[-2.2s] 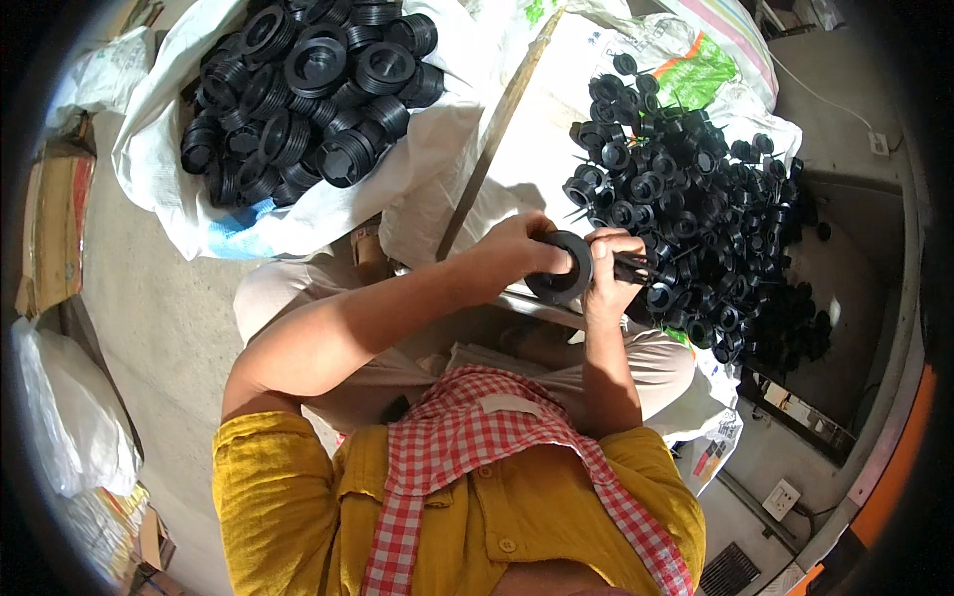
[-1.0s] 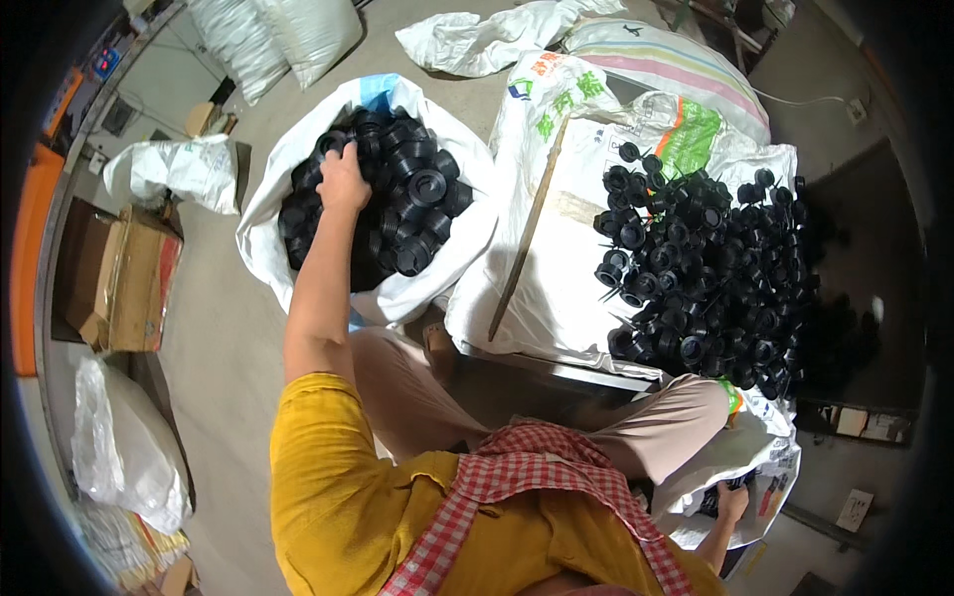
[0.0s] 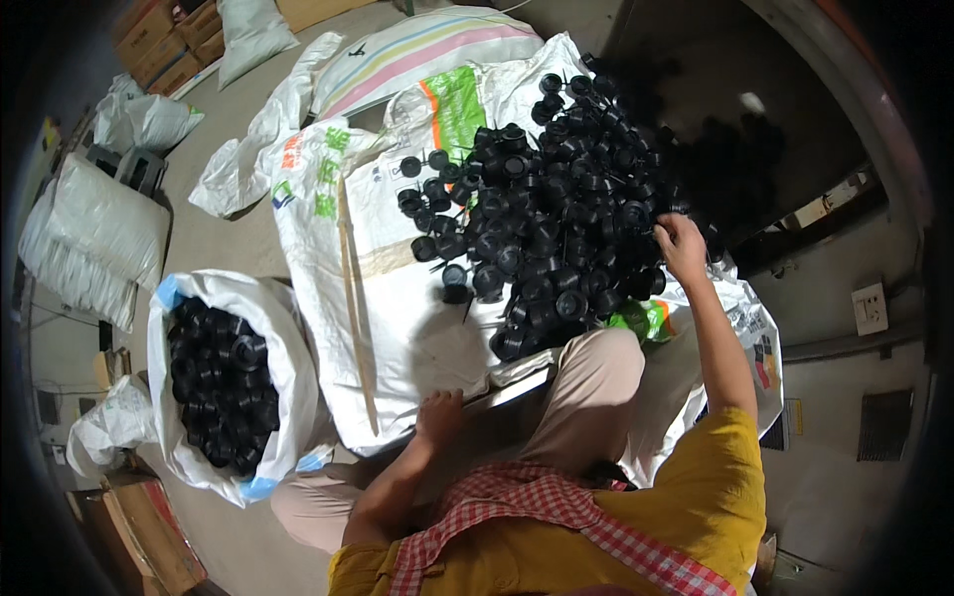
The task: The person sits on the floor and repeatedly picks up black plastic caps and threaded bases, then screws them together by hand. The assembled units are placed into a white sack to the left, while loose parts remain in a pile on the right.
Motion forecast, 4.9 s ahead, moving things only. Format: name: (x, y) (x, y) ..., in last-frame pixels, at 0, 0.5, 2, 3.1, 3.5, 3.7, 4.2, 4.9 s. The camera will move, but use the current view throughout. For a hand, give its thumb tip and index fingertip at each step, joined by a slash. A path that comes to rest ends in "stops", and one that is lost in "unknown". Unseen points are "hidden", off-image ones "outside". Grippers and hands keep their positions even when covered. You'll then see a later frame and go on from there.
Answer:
black threaded plastic cap: hidden hidden hidden (438, 413) (302, 374) (430, 394) (334, 373) hidden
left hand: (463, 408)/(457, 395) (459, 428)/(456, 420) (471, 422)/(465, 406) (428, 416)/(429, 404) (327, 388)/(324, 371) (411, 394)/(429, 372) (331, 377)/(299, 348) (406, 354)/(390, 332)
right hand: (659, 228)/(665, 222) (598, 117)/(612, 97) (479, 299)/(467, 267) (454, 430)/(461, 423) (494, 419)/(495, 442) (457, 349)/(439, 350) (473, 309)/(464, 295) (452, 279)/(457, 263)

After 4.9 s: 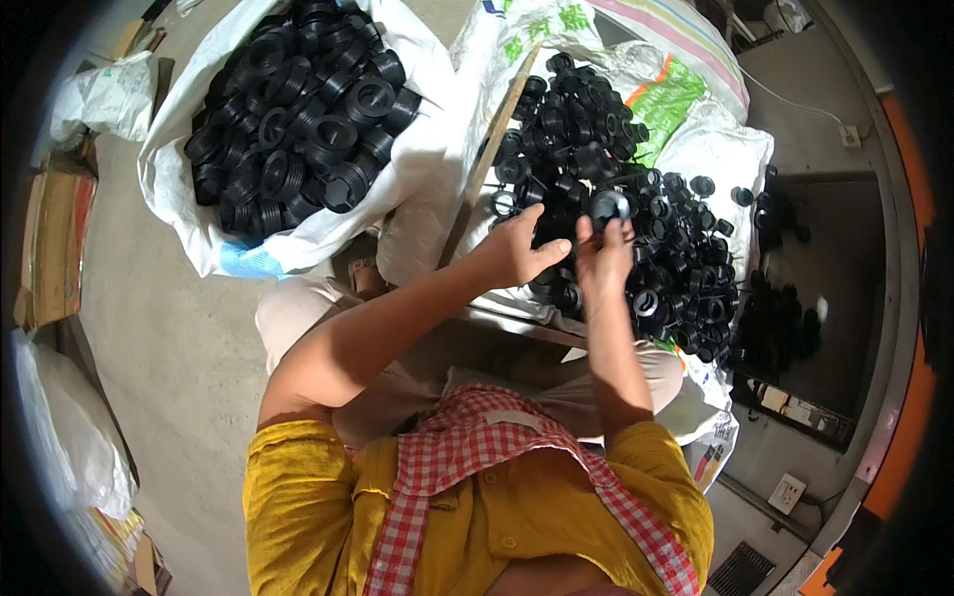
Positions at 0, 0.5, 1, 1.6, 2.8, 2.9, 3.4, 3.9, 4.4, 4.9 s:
black threaded plastic cap: (607, 210) (533, 303) (555, 315) hidden hidden hidden hidden hidden hidden hidden
black threaded plastic cap: hidden hidden hidden hidden (542, 299) (531, 318) (546, 296) hidden hidden hidden
black threaded plastic cap: hidden hidden hidden hidden hidden hidden hidden (527, 201) (543, 252) (533, 302)
bunch of black plastic sprues: hidden (578, 313) (598, 355) hidden (574, 317) (573, 317) (600, 279) (589, 297) (578, 314) (567, 331)
left hand: (563, 247)/(538, 210) (532, 312)/(544, 295) (554, 313)/(563, 299) (516, 235)/(539, 201) (530, 311)/(552, 281) (529, 313)/(544, 300) (548, 300)/(563, 273) (404, 126)/(393, 61) (548, 264)/(546, 240) (528, 311)/(545, 295)
right hand: (611, 217)/(614, 207) (565, 313)/(561, 297) (603, 363)/(588, 371) (582, 238)/(580, 222) (548, 322)/(555, 310) (542, 335)/(548, 326) (578, 266)/(583, 275) (512, 213)/(544, 212) (551, 273)/(550, 274) (549, 325)/(554, 318)

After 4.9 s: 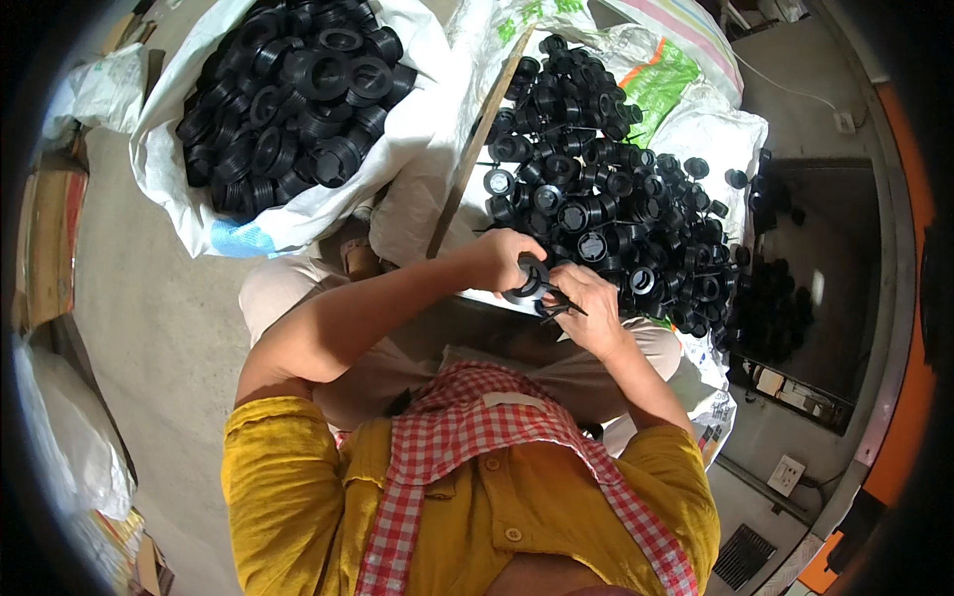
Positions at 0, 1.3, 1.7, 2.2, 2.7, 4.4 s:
black threaded plastic cap: hidden hidden hidden (507, 298) (503, 278) (537, 268)
black threaded plastic cap: hidden hidden hidden (548, 274) (541, 278) (542, 298)
bunch of black plastic sprues: (563, 304) (612, 248) (612, 251) (568, 311) (625, 287) (597, 303)
left hand: (523, 285)/(540, 269) (374, 98)/(380, 29) (547, 217)/(531, 211) (508, 298)/(503, 290) (497, 277)/(493, 264) (527, 283)/(553, 265)
right hand: (545, 299)/(550, 292) (596, 246)/(610, 255) (580, 241)/(595, 246) (564, 298)/(569, 284) (603, 283)/(611, 262) (582, 267)/(582, 255)

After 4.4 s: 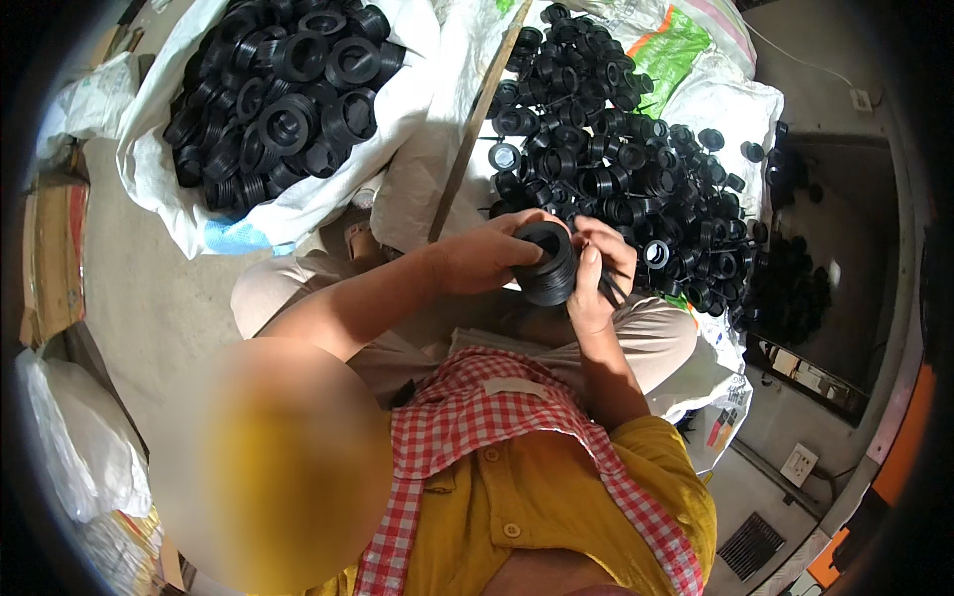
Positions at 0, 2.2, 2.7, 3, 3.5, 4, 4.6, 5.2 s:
black threaded plastic cap: hidden (548, 238) (428, 132) (384, 99) stops
black threaded plastic cap: hidden hidden hidden (551, 238) (531, 241) (529, 285) (534, 311) (536, 239)
bunch of black plastic sprues: (608, 288) (616, 239) (586, 208) (572, 229) (598, 249) (600, 286) (567, 310) (608, 233)
left hand: (533, 266)/(560, 247) (548, 255)/(563, 222) (437, 107)/(442, 79) (508, 154)/(505, 130) (529, 259)/(542, 223) (519, 297)/(536, 279) (527, 310)/(537, 297) (545, 243)/(557, 221)
right hand: (591, 249)/(591, 236) (599, 233)/(587, 235) (574, 208)/(582, 204) (550, 230)/(557, 223) (566, 246)/(576, 225) (574, 295)/(591, 262) (549, 325)/(551, 317) (575, 210)/(577, 222)

